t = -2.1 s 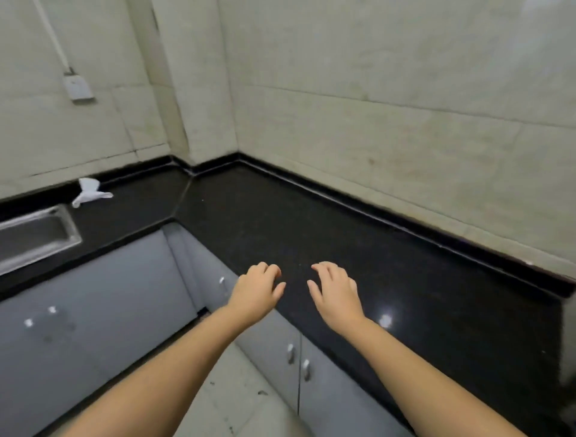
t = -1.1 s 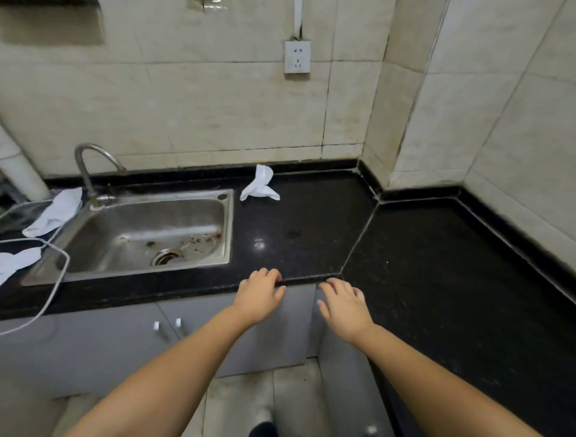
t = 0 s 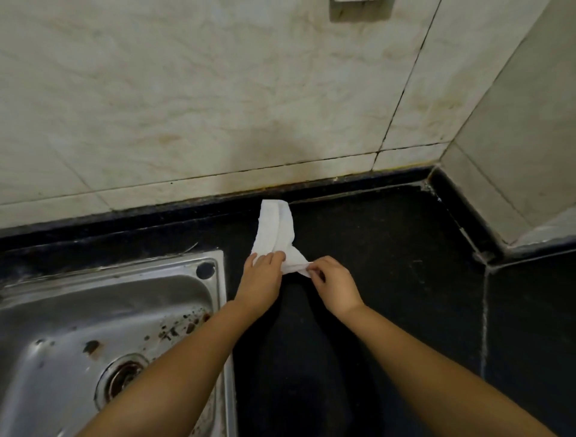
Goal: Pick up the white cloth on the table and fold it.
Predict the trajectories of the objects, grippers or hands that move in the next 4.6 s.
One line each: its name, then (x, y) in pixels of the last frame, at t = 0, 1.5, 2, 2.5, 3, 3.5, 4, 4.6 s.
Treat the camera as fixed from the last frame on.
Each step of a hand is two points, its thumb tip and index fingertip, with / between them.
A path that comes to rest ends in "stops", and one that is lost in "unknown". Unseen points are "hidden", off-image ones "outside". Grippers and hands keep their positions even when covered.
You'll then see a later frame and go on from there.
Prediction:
white cloth: (277, 239) (440, 408) (433, 417) (424, 416) (404, 424) (417, 421) (415, 421) (442, 436)
left hand: (276, 268)/(284, 256) (366, 339)/(369, 342) (359, 433)/(366, 420) (364, 408)/(344, 395) (346, 389)/(349, 385) outside (388, 384)/(365, 362) (404, 400)/(403, 407)
right hand: (311, 269)/(306, 268) (496, 361)/(489, 362) outside/(479, 432) (361, 356)/(350, 336) (368, 335)/(363, 332) (445, 396)/(434, 396) (430, 400)/(438, 376) (453, 405)/(447, 390)

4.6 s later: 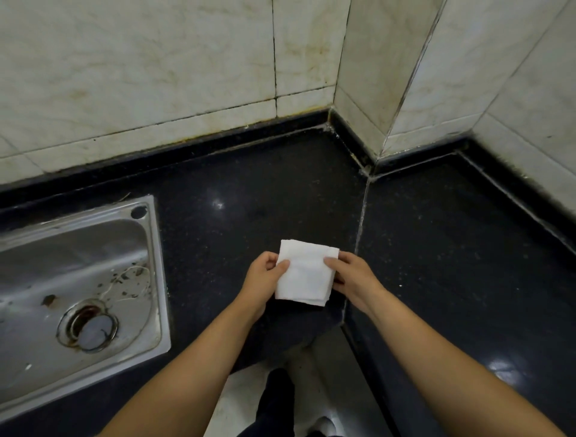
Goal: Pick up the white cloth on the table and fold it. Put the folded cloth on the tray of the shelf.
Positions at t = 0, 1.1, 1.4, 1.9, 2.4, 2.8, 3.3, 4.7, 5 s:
white cloth: (307, 272) outside hidden hidden hidden hidden hidden hidden hidden
left hand: (287, 260)/(286, 265) outside unknown
right hand: (323, 259)/(324, 255) outside unknown

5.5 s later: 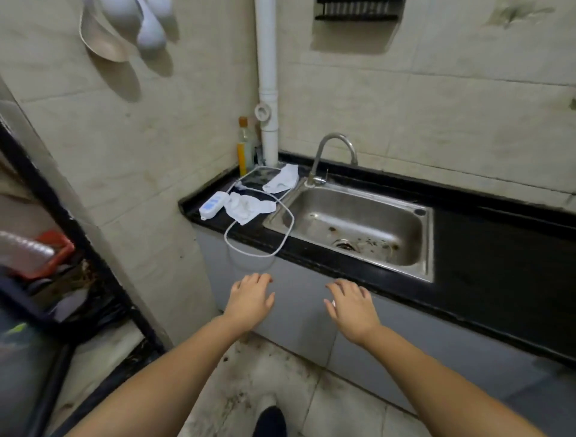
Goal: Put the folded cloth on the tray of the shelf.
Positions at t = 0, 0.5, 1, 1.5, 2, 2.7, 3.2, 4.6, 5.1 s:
white cloth: (248, 208) (248, 208) (246, 204) (267, 180) (320, 175) (555, 253) (554, 267) (542, 282) (542, 292)
left hand: (273, 291)/(271, 278) (247, 221)/(245, 218) (242, 219)/(243, 217) (258, 195)/(256, 196) (321, 163)/(319, 168) (498, 219)/(500, 222) (514, 223)/(519, 224) (497, 281)/(492, 282) outside
right hand: (325, 297)/(326, 282) (279, 221)/(275, 219) (273, 210)/(272, 209) (278, 162)/(275, 166) (334, 140)/(328, 140) outside outside outside outside

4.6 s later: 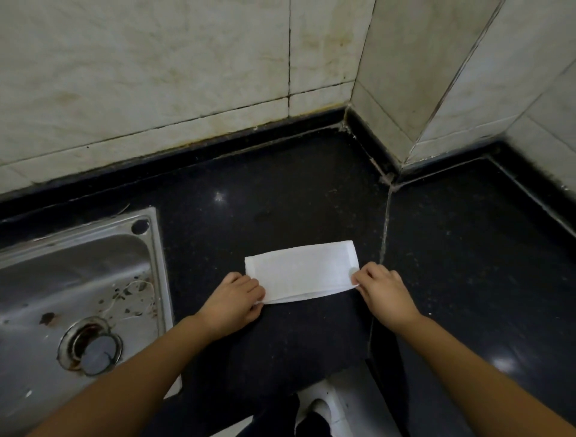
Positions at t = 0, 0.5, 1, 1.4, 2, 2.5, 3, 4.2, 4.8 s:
white cloth: (302, 272) (308, 283) (306, 282) (324, 273) (357, 242) (328, 270) (326, 289) (400, 315) hidden
left hand: (262, 306)/(259, 309) (343, 234)/(358, 227) (353, 242)/(356, 239) (348, 227)/(352, 229) (337, 191)/(339, 195) (307, 226)/(308, 228) (298, 306)/(301, 306) (380, 297)/(376, 272) unknown
right hand: (361, 287)/(355, 284) (363, 263)/(372, 265) (370, 272)/(373, 275) (378, 248)/(381, 249) (404, 199)/(393, 195) (355, 230)/(349, 229) (353, 318)/(345, 310) (421, 324)/(419, 318) unknown

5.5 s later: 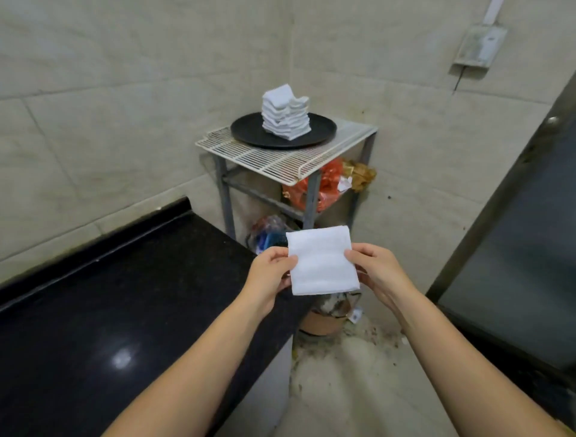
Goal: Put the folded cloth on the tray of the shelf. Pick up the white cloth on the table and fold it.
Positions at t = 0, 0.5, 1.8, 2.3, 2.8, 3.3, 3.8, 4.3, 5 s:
white cloth: (322, 261) (304, 101) (308, 78) hidden hidden hidden hidden hidden hidden
left hand: (295, 259)/(297, 256) (282, 102)/(282, 101) (219, 138)/(219, 147) unknown
right hand: (344, 252)/(339, 251) (312, 101)/(310, 100) (252, 86)/(244, 91) outside unknown

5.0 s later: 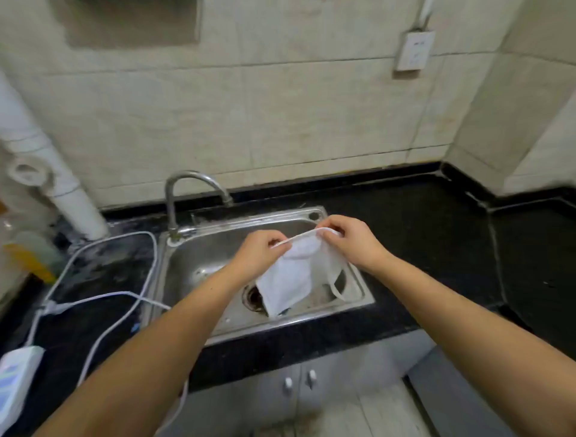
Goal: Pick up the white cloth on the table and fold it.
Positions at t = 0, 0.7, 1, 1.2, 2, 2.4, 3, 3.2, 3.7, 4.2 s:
white cloth: (300, 272) outside outside outside outside outside outside outside outside (574, 297)
left hand: (289, 246)/(291, 251) outside outside outside (559, 271)/(557, 274) outside outside outside (542, 273)/(554, 273) (555, 283)/(535, 274)
right hand: (319, 231)/(315, 235) outside outside outside outside outside outside outside (568, 300)/(562, 291) outside

